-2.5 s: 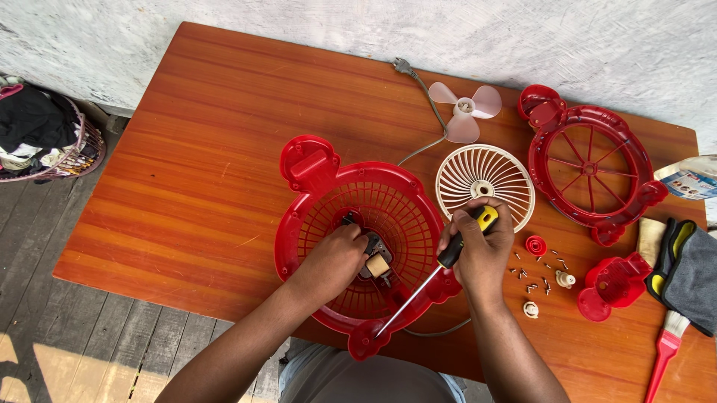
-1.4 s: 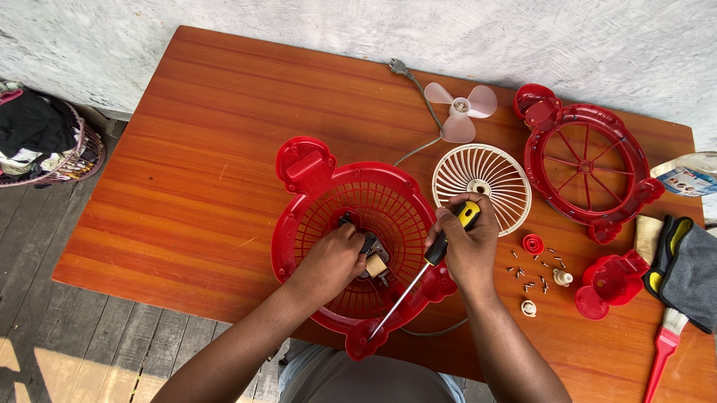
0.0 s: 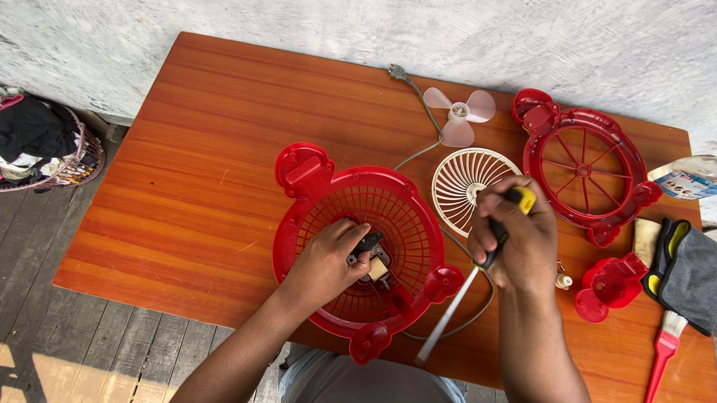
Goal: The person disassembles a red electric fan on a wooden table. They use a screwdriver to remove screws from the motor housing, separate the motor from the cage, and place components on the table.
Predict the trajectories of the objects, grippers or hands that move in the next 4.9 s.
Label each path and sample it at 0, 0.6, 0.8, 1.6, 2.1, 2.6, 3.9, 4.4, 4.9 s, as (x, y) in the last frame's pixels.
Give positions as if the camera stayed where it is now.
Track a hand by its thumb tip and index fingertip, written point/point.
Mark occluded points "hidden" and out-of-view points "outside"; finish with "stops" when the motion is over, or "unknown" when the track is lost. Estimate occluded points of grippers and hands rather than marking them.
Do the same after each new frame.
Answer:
yellow and black screwdriver: (488, 253) (419, 264) (424, 267) (453, 280) (455, 283) (457, 295) (575, 308) (563, 313) (505, 309)
black bearing bracket: (365, 245) (391, 255) (394, 259) (419, 269) (420, 271) (429, 280) (449, 280) (451, 278) (428, 295)
metal rotor with shaft: hidden hidden hidden (412, 281) (411, 280) hidden (436, 275) (442, 264) (436, 275)
left hand: (371, 254)/(367, 227) (395, 266)/(393, 226) (398, 272)/(397, 227) (399, 276)/(404, 250) (402, 276)/(410, 259) (423, 285)/(426, 276) (436, 291)/(434, 276) (435, 282)/(437, 269) (408, 286)/(416, 285)
right hand: (490, 203)/(496, 192) (399, 273)/(397, 245) (401, 276)/(404, 254) (421, 283)/(430, 269) (421, 287)/(428, 275) (428, 291)/(434, 274) (554, 300)/(561, 296) (548, 309)/(557, 299) (465, 311)/(470, 264)

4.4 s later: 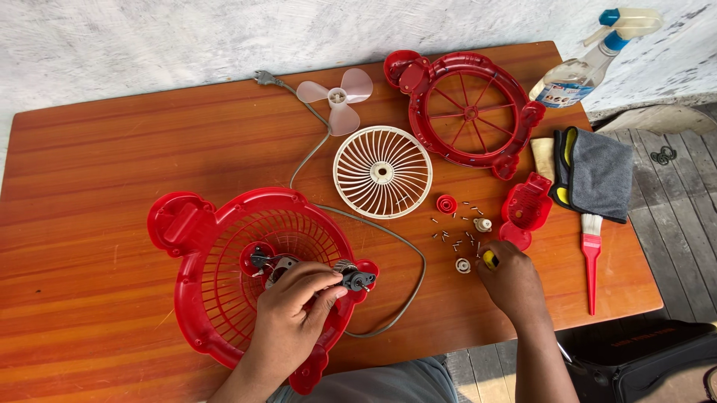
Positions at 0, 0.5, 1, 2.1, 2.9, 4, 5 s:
yellow and black screwdriver: (491, 260) (406, 295) (373, 291) (380, 292) (388, 294) (423, 281) (463, 266)
black bearing bracket: (357, 280) (338, 307) (327, 329) (321, 314) (321, 314) (316, 302) (242, 257)
metal rotor with shaft: (344, 270) (337, 285) (333, 309) (343, 299) (350, 299) (384, 280) (430, 251)
left hand: (343, 291)/(340, 277) (317, 305)/(321, 303) (304, 313)/(306, 315) (341, 337)/(317, 282) (340, 337)/(319, 281) (333, 336)/(309, 280) (261, 280)/(223, 237)
right hand: (477, 260)/(483, 248) (373, 310)/(361, 265) (345, 325)/(326, 295) (351, 315)/(341, 285) (358, 317)/(350, 284) (392, 297)/(388, 260) (435, 266)/(432, 239)

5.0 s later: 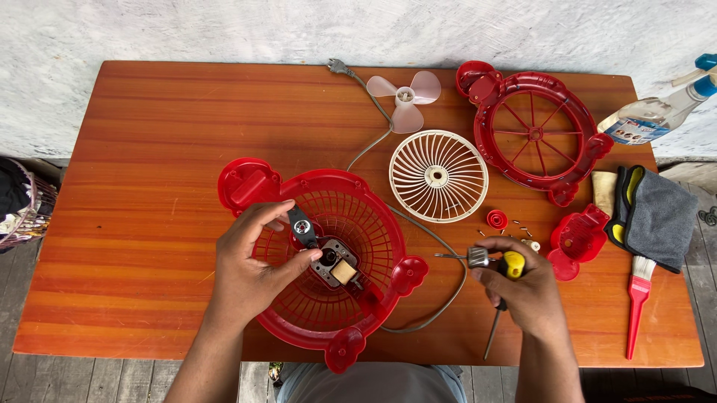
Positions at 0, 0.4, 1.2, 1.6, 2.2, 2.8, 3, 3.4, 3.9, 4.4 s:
yellow and black screwdriver: (507, 280) (541, 275) (517, 274) (508, 277) (514, 279) (512, 279) (458, 282) (459, 293) (445, 306) (453, 285)
black bearing bracket: (303, 227) (387, 243) hidden hidden (466, 236) stops
metal rotor with shaft: (477, 257) (506, 254) (501, 268) (496, 270) (496, 267) (494, 269) (493, 262) stops
left hand: (318, 253)/(293, 204) (387, 272)/(389, 222) (466, 239)/(467, 243) (486, 229)/(485, 231) (369, 237)/(371, 226) (264, 264)/(235, 239) (267, 276)/(261, 244) (267, 275)/(257, 243) (256, 274)/(248, 249) (266, 271)/(261, 237)
right hand: (477, 274)/(479, 247) (505, 268)/(511, 247) (497, 277)/(509, 258) (490, 280)/(502, 265) (494, 276)/(508, 260) (480, 271)/(485, 257) (432, 283)/(433, 262) (428, 304)/(430, 283) (414, 318)/(419, 300) (425, 284)/(428, 271)

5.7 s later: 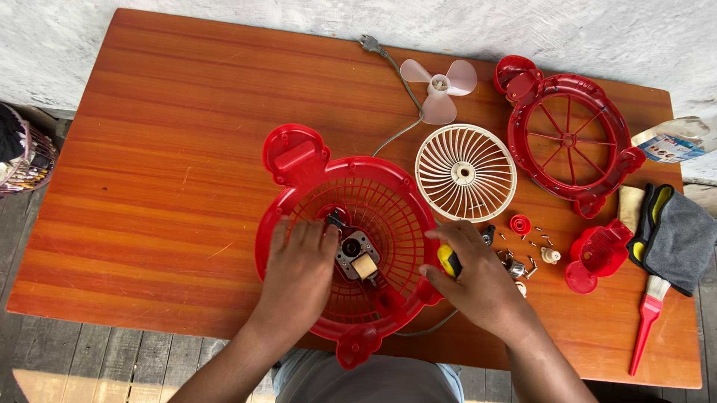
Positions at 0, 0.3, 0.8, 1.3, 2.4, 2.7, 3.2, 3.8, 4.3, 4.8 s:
yellow and black screwdriver: (449, 261) (452, 291) (444, 308) (597, 270) (460, 223) (461, 222) (459, 222) (402, 249) (405, 244) (405, 231)
left hand: (324, 261)/(327, 229) (359, 290)/(361, 232) (355, 276)/(362, 220) (365, 275)/(367, 223) (330, 264)/(358, 226) (331, 262)/(358, 226) (332, 263)/(358, 227) (384, 261)/(402, 233) (384, 253)/(393, 249) (389, 247)/(407, 222)
right hand: (421, 269)/(428, 232) (423, 304)/(421, 276) (419, 318)/(419, 295) (658, 261)/(638, 227) (474, 219)/(498, 187) (476, 217)/(500, 186) (474, 217)/(496, 185) (387, 274)/(398, 229) (393, 281)/(391, 220) (414, 250)/(403, 225)

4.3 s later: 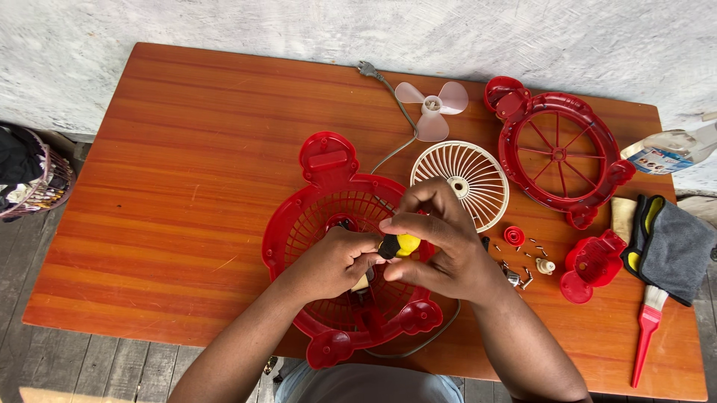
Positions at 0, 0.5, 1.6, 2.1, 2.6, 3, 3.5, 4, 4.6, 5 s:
yellow and black screwdriver: (397, 245) (398, 234) (402, 232) (391, 243) (389, 238) (404, 237) (402, 232) (394, 237) (390, 226) (393, 230)
left hand: (381, 259)/(389, 255) (384, 251)/(401, 227) (397, 256)/(400, 225) (414, 258)/(409, 223) (407, 245)/(390, 222) (408, 258)/(401, 241) (391, 250)/(404, 228) (398, 257)/(401, 242) (401, 246)/(392, 223) (394, 246)/(393, 215)
right hand: (386, 281)/(383, 223) (404, 250)/(393, 226) (417, 236)/(402, 221) (395, 251)/(382, 231) (387, 256)/(382, 223) (360, 264)/(393, 197) (409, 248)/(395, 207) (395, 262)/(382, 207) (380, 263)/(380, 199) (373, 253)/(388, 176)

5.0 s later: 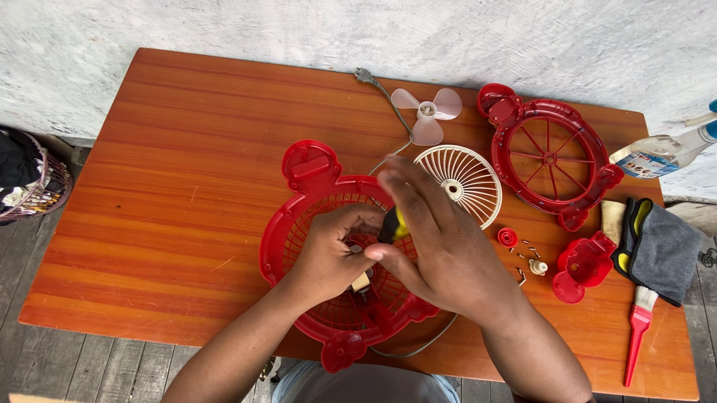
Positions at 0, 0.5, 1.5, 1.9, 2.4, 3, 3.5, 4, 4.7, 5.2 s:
yellow and black screwdriver: (392, 227) (394, 222) (369, 235) (368, 237) (360, 249) (346, 254) (332, 260) (338, 239) (310, 247) (339, 235)
red fan cage with motor: (344, 257) (344, 257) (344, 257) (344, 257) (336, 255) (318, 270) (324, 267) (331, 249) (337, 251) (339, 250)
left hand: (392, 244)/(392, 214) (392, 258)/(397, 236) (358, 266)/(366, 265) (355, 265)/(368, 262) (352, 271)/(368, 268) (326, 283)/(340, 276) (310, 247)/(322, 238) (273, 247)/(254, 208) (273, 225)/(276, 192) (277, 208)/(289, 179)
right hand: (373, 249)/(388, 174) (379, 236)/(389, 183) (349, 249)/(357, 205) (349, 251)/(357, 207) (338, 272)/(349, 218) (318, 308)/(281, 286) (316, 274)/(310, 262) (329, 262)/(326, 226) (330, 255)/(301, 237) (349, 243)/(324, 215)

